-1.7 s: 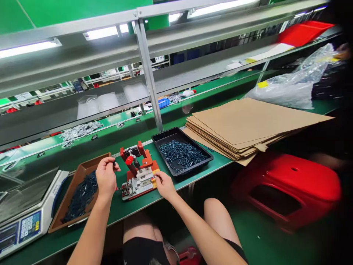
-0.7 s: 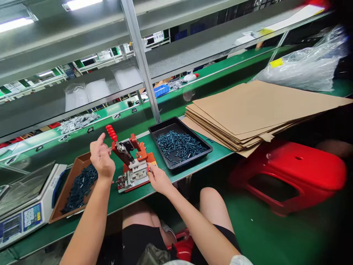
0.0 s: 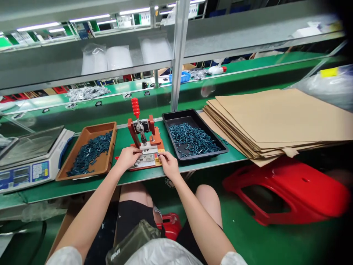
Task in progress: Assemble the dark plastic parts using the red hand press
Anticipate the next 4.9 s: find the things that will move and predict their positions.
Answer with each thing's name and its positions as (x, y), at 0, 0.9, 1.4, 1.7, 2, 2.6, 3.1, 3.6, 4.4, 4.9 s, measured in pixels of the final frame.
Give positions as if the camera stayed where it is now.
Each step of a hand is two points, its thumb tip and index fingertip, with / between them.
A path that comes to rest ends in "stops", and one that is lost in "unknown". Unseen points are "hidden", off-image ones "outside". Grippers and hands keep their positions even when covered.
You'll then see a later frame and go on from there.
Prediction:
red ribbed press lever: (136, 107) (136, 107) (136, 107) (136, 107) (136, 107) (136, 107) (136, 107) (141, 131) (136, 109) (136, 109)
left hand: (140, 153)/(142, 153) (146, 156)/(149, 152) (148, 162)/(148, 156) (148, 162)/(149, 155) (147, 161)/(149, 155) (125, 145)/(128, 139) (129, 133)/(124, 125) (150, 139)/(149, 134) (134, 151)/(126, 142) (125, 154)/(125, 149)
right hand: (161, 156)/(158, 155) (159, 157)/(157, 156) (150, 156)/(147, 153) (150, 156)/(147, 154) (150, 156)/(146, 154) (151, 156)/(146, 153) stops

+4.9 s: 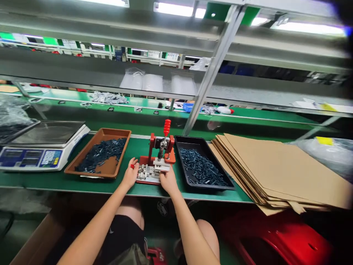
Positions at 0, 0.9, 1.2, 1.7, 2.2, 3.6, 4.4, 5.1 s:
dark flat plastic piece: hidden hidden hidden hidden (124, 158) (155, 168) hidden hidden
dark blue plastic pin: hidden hidden (193, 166) (168, 175) (172, 175) (167, 172) hidden hidden
left hand: (137, 163)/(136, 159) (96, 221)/(97, 217) (106, 172)/(109, 169) (103, 163)/(101, 164) (126, 160)/(124, 156) (156, 171)/(155, 169) (156, 177)/(155, 172) (157, 177)/(156, 175)
right hand: (162, 171)/(158, 166) (199, 173)/(192, 171) (193, 166)/(191, 166) (169, 180)/(165, 178) (170, 176)/(170, 174) (168, 175)/(167, 172) (159, 173)/(157, 170) (158, 174)/(155, 170)

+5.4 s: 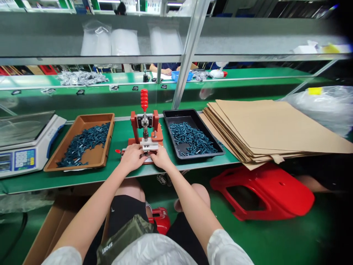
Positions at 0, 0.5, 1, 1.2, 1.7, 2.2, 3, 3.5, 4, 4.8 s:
red ribbed press lever: (145, 100) (145, 100) (145, 100) (145, 100) (150, 122) (143, 100) stops
left hand: (147, 156)/(146, 154) (121, 146)/(117, 137) (132, 139)/(128, 130) (141, 112)/(130, 93) (157, 115)/(159, 112) (135, 142)/(128, 131) (116, 146)/(123, 146) (134, 182)/(133, 174) (98, 211)/(96, 207) (85, 148)/(85, 151)
right hand: (150, 152)/(145, 148) (150, 152)/(145, 150) (151, 151)/(147, 148) (150, 151)/(147, 146) (153, 152)/(148, 148) (153, 150)/(150, 147) (150, 152)/(146, 146) (144, 170)/(140, 171) (180, 145)/(178, 144) (166, 150)/(164, 145)

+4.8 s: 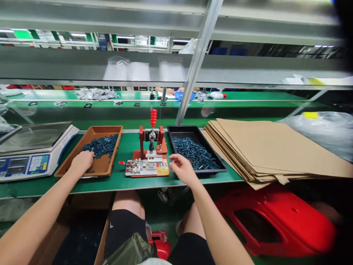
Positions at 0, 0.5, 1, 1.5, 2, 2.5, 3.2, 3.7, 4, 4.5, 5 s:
red ribbed press lever: (153, 118) (153, 118) (153, 118) (153, 118) (153, 118) (153, 118) (153, 118) (153, 118) (153, 118) (158, 143) (154, 118)
dark flat plastic piece: hidden (93, 147) (146, 160) (149, 161) hidden hidden hidden hidden hidden hidden hidden
dark blue plastic pin: (170, 160) (166, 165) (163, 164) (163, 165) hidden hidden hidden hidden hidden hidden hidden
left hand: (95, 156)/(94, 159) (92, 147)/(95, 145) (146, 161)/(148, 163) (150, 162)/(151, 163) (151, 167)/(150, 164) (151, 169)/(150, 163) (145, 165)/(144, 159) (148, 161)/(145, 150) (142, 130)/(138, 121) (166, 145)/(165, 142) (150, 133)/(143, 117)
right hand: (171, 164)/(170, 159) (166, 166)/(165, 166) (165, 166)/(162, 166) (164, 167)/(162, 166) (158, 164)/(157, 164) (154, 163)/(150, 160) (155, 163)/(150, 158) (159, 162)/(156, 160) (158, 163)/(154, 160) stops

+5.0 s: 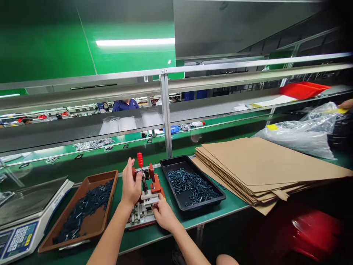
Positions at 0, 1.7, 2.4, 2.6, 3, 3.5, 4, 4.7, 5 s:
dark flat plastic piece: hidden hidden hidden hidden (85, 212) (82, 206) (124, 215) (135, 214) (143, 211)
dark blue plastic pin: hidden hidden hidden hidden (162, 203) (159, 211) (162, 209) stops
left hand: (138, 174)/(131, 161) (79, 245)/(80, 238) (86, 219)/(87, 222) (86, 214)/(87, 218) (83, 214)/(87, 212) (82, 204)/(83, 200) (121, 211)/(127, 208) (136, 215)/(138, 211) (140, 212)/(143, 213)
right hand: (154, 208)/(149, 204) (180, 195)/(175, 188) (178, 188)/(175, 187) (169, 197)/(165, 191) (162, 208)/(159, 204) (161, 213)/(157, 211) (161, 211)/(160, 212) (163, 208)/(162, 208) (163, 208)/(162, 207)

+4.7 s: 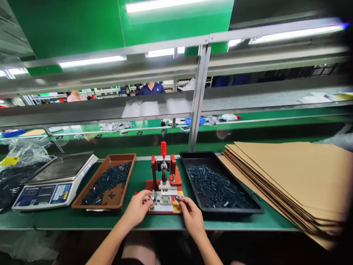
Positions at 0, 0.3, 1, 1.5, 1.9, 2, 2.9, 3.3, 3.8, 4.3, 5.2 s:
dark flat plastic piece: (150, 197) (158, 196) (162, 194) hidden hidden hidden hidden hidden hidden hidden hidden
left hand: (152, 199)/(154, 195) (156, 197)/(158, 198) (161, 195)/(162, 194) (164, 202)/(164, 195) (164, 201)/(164, 200) (164, 202)/(164, 200) (146, 186)/(142, 175) (159, 191)/(156, 176) (170, 158)/(164, 143) (172, 155)/(170, 147) (138, 185)/(145, 185)
right hand: (180, 200)/(178, 198) (179, 199)/(178, 197) (178, 200)/(176, 197) (168, 197)/(164, 192) (168, 198)/(163, 194) (167, 198)/(163, 194) (169, 196)/(164, 194) (171, 196)/(166, 191) (170, 196)/(166, 193) (172, 197)/(165, 193) (169, 196)/(164, 187)

